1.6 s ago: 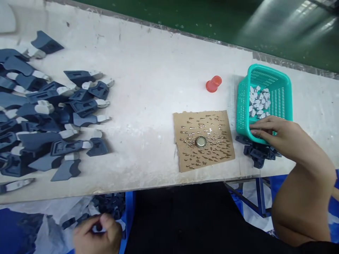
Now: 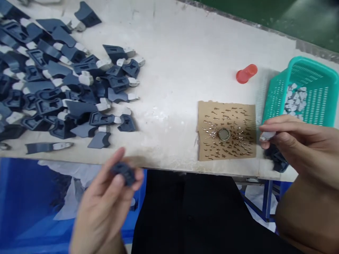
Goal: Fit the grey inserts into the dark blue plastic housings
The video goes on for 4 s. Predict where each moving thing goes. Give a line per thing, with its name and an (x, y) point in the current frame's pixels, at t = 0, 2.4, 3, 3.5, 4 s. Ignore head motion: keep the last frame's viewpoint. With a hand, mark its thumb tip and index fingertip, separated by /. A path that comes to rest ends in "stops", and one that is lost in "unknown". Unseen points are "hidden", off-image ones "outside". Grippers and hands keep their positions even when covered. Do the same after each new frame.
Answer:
dark blue plastic housing: (123, 173) hidden (117, 104) stops
grey insert: (268, 135) hidden (133, 102) stops
grey insert: hidden hidden (286, 125) (301, 136) (280, 146)
right hand: (270, 137)/(261, 130) (291, 123)/(301, 109) (290, 127)/(286, 126) (313, 136)/(306, 127) (294, 141)/(280, 139)

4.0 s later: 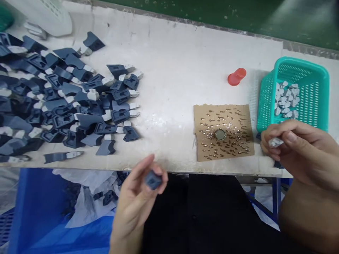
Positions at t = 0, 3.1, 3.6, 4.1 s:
dark blue plastic housing: (153, 180) (107, 108) stops
grey insert: (275, 143) (122, 105) stops
dark blue plastic housing: hidden hidden (134, 198) (192, 162)
grey insert: hidden (286, 125) (291, 135) (258, 138)
left hand: (153, 183)/(150, 161) (148, 201)/(146, 198) (138, 197)/(134, 196) (195, 167)/(192, 145)
right hand: (281, 136)/(270, 135) (295, 126)/(286, 123) (306, 133)/(291, 129) (256, 140)/(256, 134)

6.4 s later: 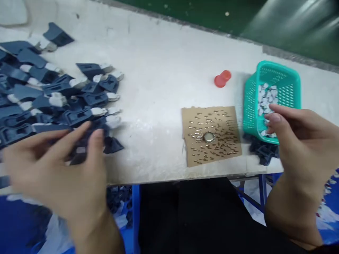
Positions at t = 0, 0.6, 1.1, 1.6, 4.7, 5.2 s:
dark blue plastic housing: (164, 149) (100, 125) stops
dark blue plastic housing: hidden hidden hidden (101, 214) hidden (100, 141)
grey insert: hidden hidden (264, 127) (274, 133) hidden (114, 131)
right hand: (267, 122)/(270, 108) (275, 127)/(265, 130) (270, 126)/(265, 127) (278, 136)/(270, 130) (248, 133)/(252, 121) (271, 131)/(263, 129)

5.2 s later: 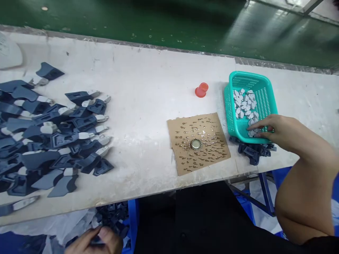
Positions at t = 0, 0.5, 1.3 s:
grey insert: hidden (249, 134) (242, 137)
right hand: (256, 132)/(249, 131) (247, 132)/(250, 132) (242, 138)/(238, 138)

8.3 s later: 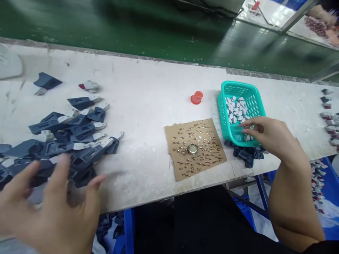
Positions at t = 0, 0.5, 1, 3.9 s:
dark blue plastic housing: hidden hidden (95, 240) (94, 149)
grey insert: hidden (232, 131) (247, 143) (113, 142)
right hand: (241, 128)/(240, 128) (234, 133)/(233, 131) (246, 150)/(246, 142) (231, 126)/(230, 123)

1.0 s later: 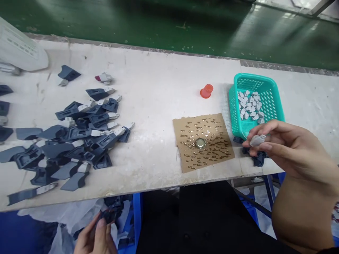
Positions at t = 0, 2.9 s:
dark blue plastic housing: (109, 216) (108, 138)
grey insert: (257, 140) (124, 132)
left hand: (106, 213)/(100, 214) (127, 196)/(110, 194)
right hand: (256, 145)/(258, 137) (241, 121)/(240, 118)

